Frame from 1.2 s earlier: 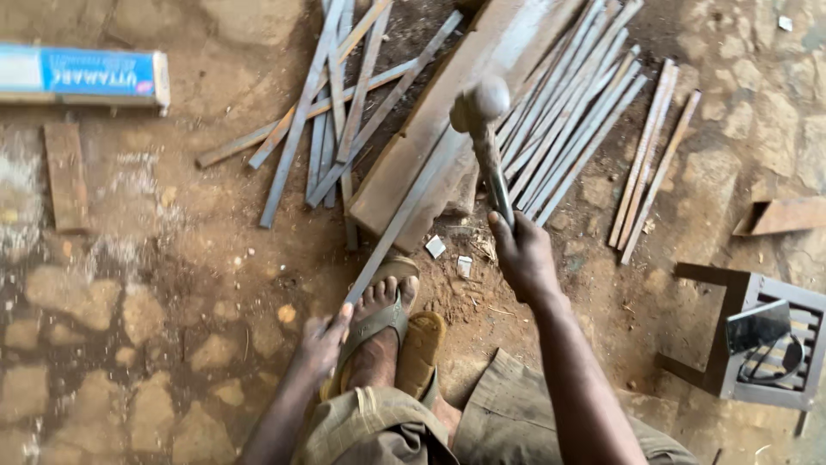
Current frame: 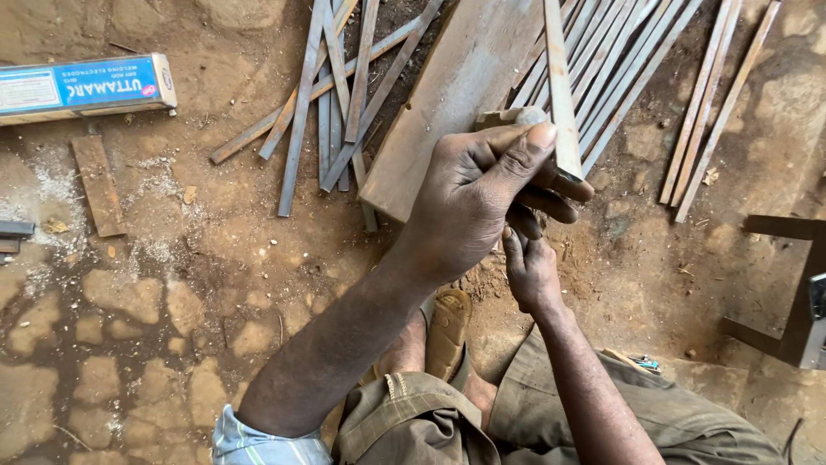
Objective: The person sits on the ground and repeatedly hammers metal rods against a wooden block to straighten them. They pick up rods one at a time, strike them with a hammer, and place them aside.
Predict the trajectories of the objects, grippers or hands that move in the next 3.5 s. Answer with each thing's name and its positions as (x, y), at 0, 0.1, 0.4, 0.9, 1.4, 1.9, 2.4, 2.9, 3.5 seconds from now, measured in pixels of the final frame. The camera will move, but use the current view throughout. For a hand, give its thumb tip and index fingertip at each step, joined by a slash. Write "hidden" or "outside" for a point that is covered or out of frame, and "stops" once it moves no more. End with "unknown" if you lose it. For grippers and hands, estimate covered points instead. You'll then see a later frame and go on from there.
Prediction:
metal hammer: (523, 142) (520, 142) (522, 176) (611, 68) (553, 46) (553, 120) (554, 102) (543, 95) (537, 112)
flat metal rod: (559, 78) (559, 81) (508, 95) (474, 103) (459, 122) (538, 86) (580, 73) (540, 75) (452, 113)
left hand: (536, 136)/(570, 164) (540, 140)/(572, 167) (465, 215)/(478, 217) (408, 225)/(410, 259) (402, 238)/(409, 269) (504, 190)/(535, 203) (555, 144)/(591, 142) (535, 137)/(554, 145) (396, 228)/(399, 257)
right hand: (507, 231)/(513, 217) (507, 230)/(511, 218) (510, 234)/(507, 242) (567, 169)/(560, 179) (545, 125)/(542, 139) (539, 183)/(533, 180) (529, 191)/(527, 193) (511, 199)/(515, 184) (522, 197)/(523, 207)

